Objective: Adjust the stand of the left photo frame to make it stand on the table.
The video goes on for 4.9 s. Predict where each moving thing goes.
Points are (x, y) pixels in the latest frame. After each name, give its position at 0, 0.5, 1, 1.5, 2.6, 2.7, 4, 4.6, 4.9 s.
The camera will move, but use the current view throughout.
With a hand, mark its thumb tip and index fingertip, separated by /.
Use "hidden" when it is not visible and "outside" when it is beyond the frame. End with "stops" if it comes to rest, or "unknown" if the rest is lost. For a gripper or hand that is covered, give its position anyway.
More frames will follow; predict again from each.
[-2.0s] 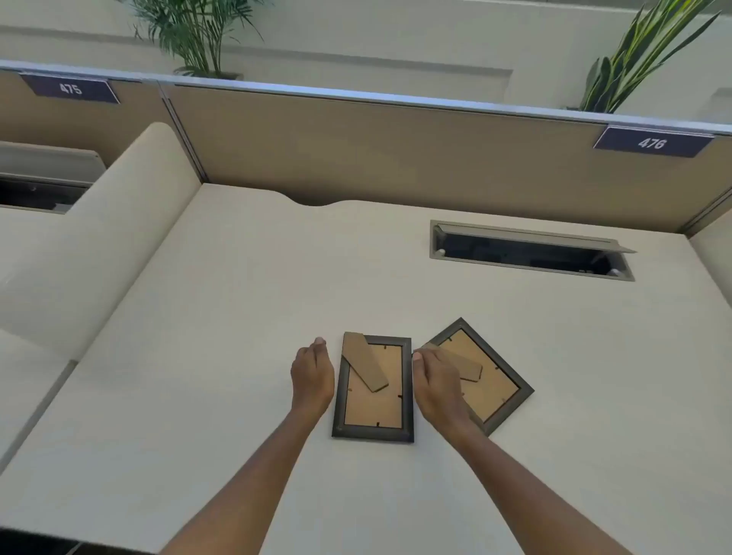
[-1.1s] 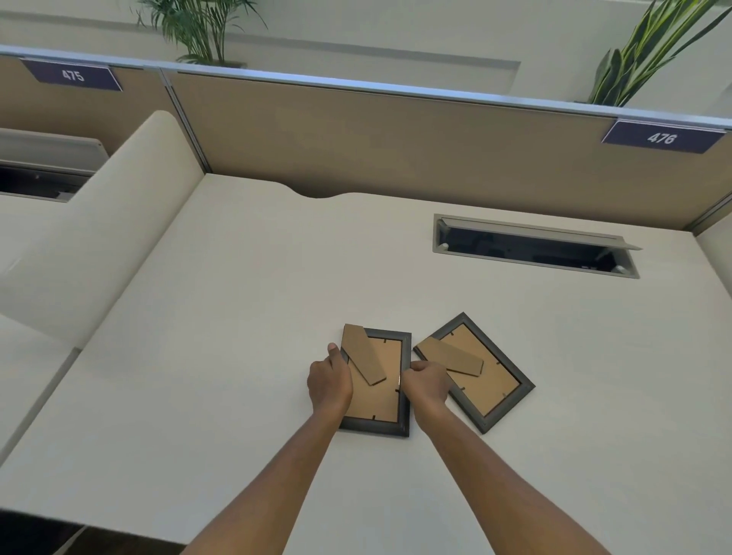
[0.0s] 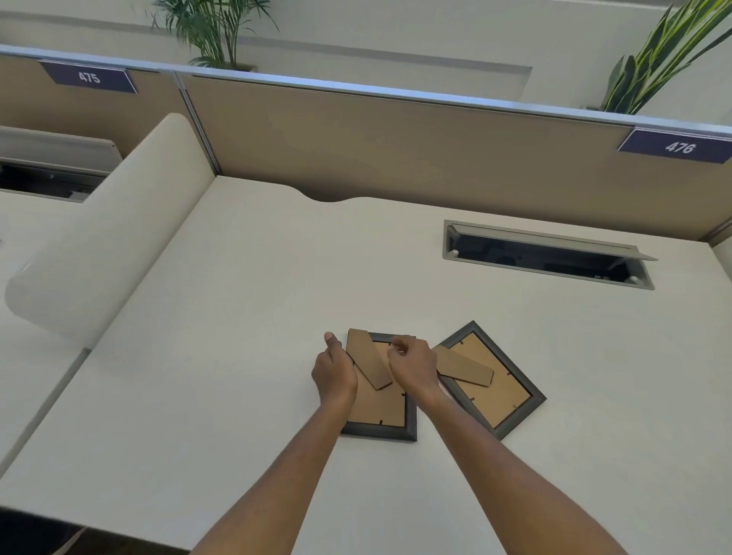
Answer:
dark photo frame with orange emoji picture: (381, 386) (379, 387) (379, 385) (381, 387) (378, 384) (381, 379) (381, 327) stops
left hand: (326, 335)/(346, 358) (322, 336)/(355, 350) (313, 342)/(353, 351) (313, 344)/(352, 353) (318, 348)/(345, 374) (325, 346)/(346, 371) (332, 331)/(340, 314) (339, 332)/(345, 323) (332, 323)/(341, 327)
right hand: (396, 352)/(389, 344) (385, 349)/(372, 343) (392, 354)/(376, 346) (394, 351)/(379, 343) (423, 395)/(414, 378) (425, 391)/(415, 373) (424, 343)/(416, 321) (421, 338)/(416, 321) (421, 337)/(409, 331)

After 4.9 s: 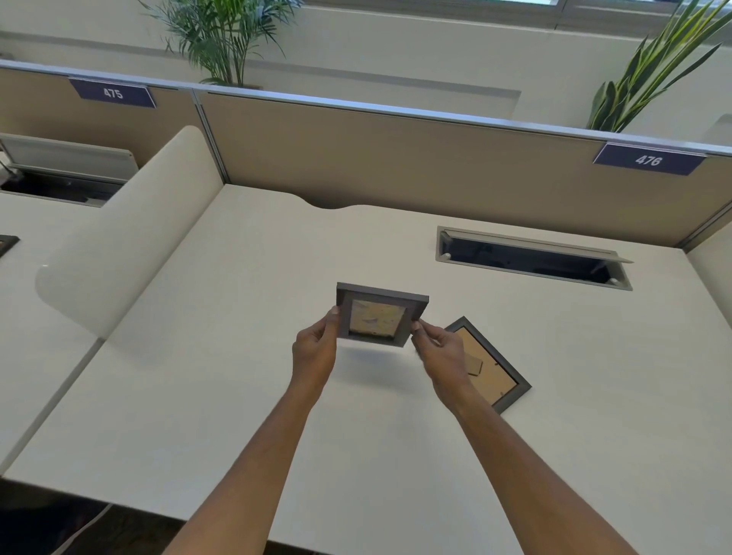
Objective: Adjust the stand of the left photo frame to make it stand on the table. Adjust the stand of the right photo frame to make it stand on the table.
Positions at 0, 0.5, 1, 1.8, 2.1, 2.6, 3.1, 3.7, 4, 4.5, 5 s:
dark photo frame with orange emoji picture: (377, 317) (373, 329) (365, 326) (362, 333) (359, 339) stops
left hand: (333, 308)/(341, 315) (327, 317)/(339, 353) (324, 307)/(319, 350) (320, 318)/(333, 342) (315, 329)/(318, 369) (316, 328)/(327, 357) (317, 332)/(329, 342) (357, 385)/(366, 384) (418, 372)/(422, 372) (439, 376)/(442, 371) (444, 373)/(446, 365)
right hand: (414, 324)/(403, 319) (413, 326)/(400, 327) (403, 320)/(389, 328) (400, 332)/(387, 335) (395, 339)/(384, 343) (396, 344)/(384, 351) (396, 351)/(389, 350) (443, 338)/(434, 351) (470, 328)/(460, 340) (472, 343)/(455, 342) (469, 344)/(450, 341)

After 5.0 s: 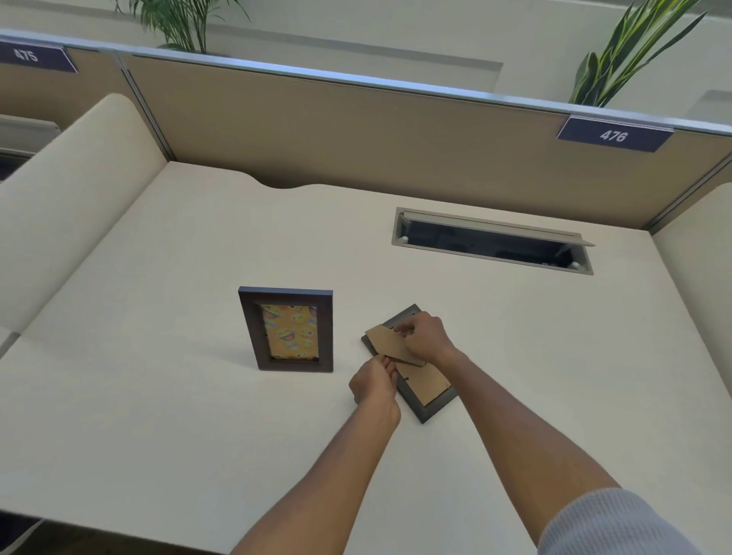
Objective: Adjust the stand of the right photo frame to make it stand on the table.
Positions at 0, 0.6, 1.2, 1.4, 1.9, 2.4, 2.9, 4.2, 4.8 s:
dark photo frame with teal donut picture: (419, 363) (421, 362) (421, 362) (420, 362) (419, 363) (419, 351) (419, 332) (404, 326) (403, 327)
left hand: (385, 366)/(387, 358) (398, 359)/(401, 357) (391, 364)/(396, 360) (378, 377)/(386, 376) (389, 384)/(399, 374) (380, 364)/(383, 346) (375, 341)/(381, 318) (362, 318)/(362, 359) (364, 314)/(353, 358)
right hand: (414, 335)/(397, 331) (431, 335)/(406, 329) (433, 328)/(419, 323) (453, 334)/(444, 326) (459, 354)/(455, 353) (456, 337)/(443, 332) (463, 347)/(448, 331) (444, 327)/(435, 329) (445, 327)/(436, 328)

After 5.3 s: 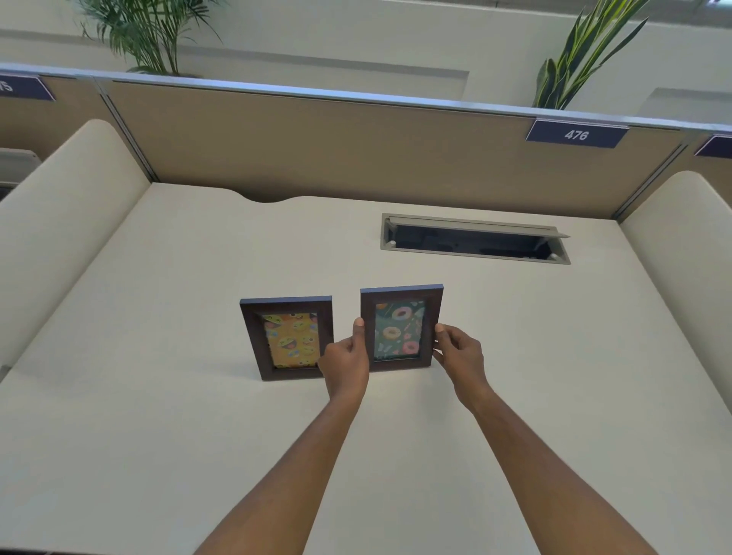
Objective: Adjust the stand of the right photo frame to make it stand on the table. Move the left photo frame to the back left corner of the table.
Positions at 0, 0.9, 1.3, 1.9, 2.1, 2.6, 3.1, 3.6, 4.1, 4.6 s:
dark photo frame with orange emoji picture: (292, 340) (292, 340) (292, 340) (292, 340) (291, 339) (275, 312) (242, 247) (203, 209) (190, 212) (190, 216)
left hand: (360, 317)/(353, 362) (329, 269)/(359, 271) (234, 232)/(271, 231) (202, 304)/(243, 301) (211, 325)/(251, 323) (205, 303)/(250, 298) (169, 244)/(202, 245) (133, 205)/(170, 209) (130, 211)/(164, 213) (151, 218)/(149, 218)
right hand: (439, 326)/(429, 328) (465, 235)/(443, 235) (385, 224)/(362, 227) (336, 300)/(329, 302) (337, 317)/(325, 324) (315, 299)/(290, 322) (275, 227)/(256, 245) (234, 187)/(219, 208) (219, 192)/(209, 210) (230, 250)/(221, 219)

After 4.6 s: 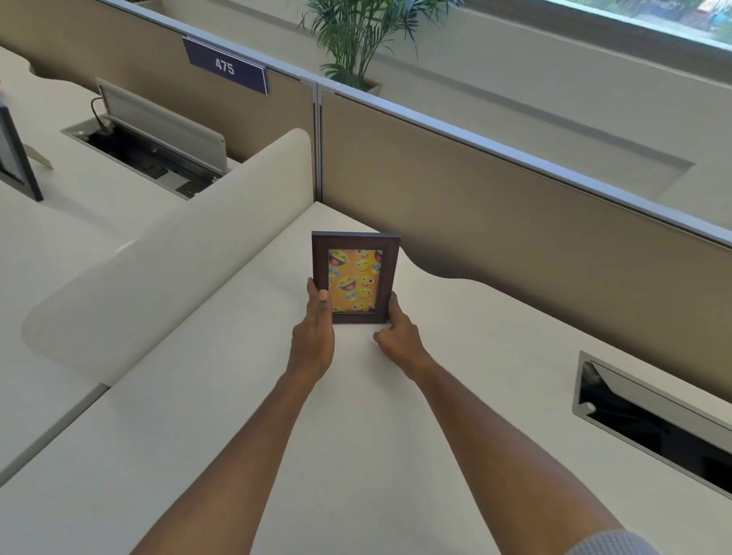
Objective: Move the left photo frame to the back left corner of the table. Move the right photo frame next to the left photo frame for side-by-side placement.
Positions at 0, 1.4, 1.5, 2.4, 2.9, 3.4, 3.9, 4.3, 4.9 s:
left hand: (322, 290)/(312, 272) (351, 334)/(316, 312) (346, 325)/(310, 312) (351, 285)/(363, 275) (568, 357)/(547, 325) (713, 494)/(666, 435) (590, 549)/(575, 506) outside outside
right hand: (381, 337)/(383, 290) (377, 352)/(388, 313) (378, 349)/(390, 312) (536, 307)/(488, 302) outside/(727, 378) outside outside outside outside

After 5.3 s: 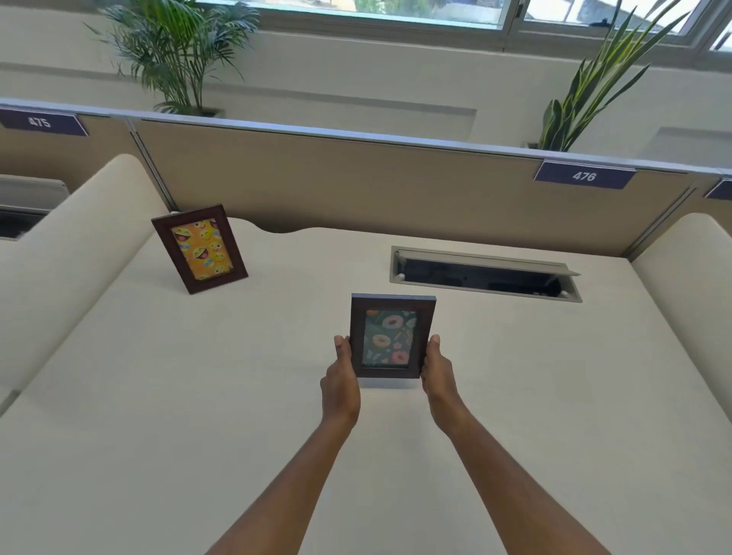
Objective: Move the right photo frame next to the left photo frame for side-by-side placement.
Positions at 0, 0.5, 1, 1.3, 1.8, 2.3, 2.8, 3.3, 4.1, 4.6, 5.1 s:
dark photo frame with teal donut picture: (389, 338) (346, 292) (310, 248) (291, 230) (277, 227) (275, 230) (277, 233) (279, 236) (272, 237) stops
left hand: (339, 338)/(354, 333) (289, 288)/(311, 287) (254, 244)/(278, 249) (236, 229)/(258, 235) (228, 225)/(248, 234) (235, 233)/(262, 235) (256, 244)/(253, 254) (271, 280)/(244, 279) stops
right hand: (431, 337)/(404, 344) (386, 291)/(359, 297) (344, 245)/(321, 255) (323, 225)/(299, 235) (305, 216)/(287, 230) (300, 219)/(287, 232) (301, 236)/(300, 236) (302, 257)/(299, 242) (296, 260)/(295, 243) (296, 259)/(295, 242) (295, 253)/(296, 243)

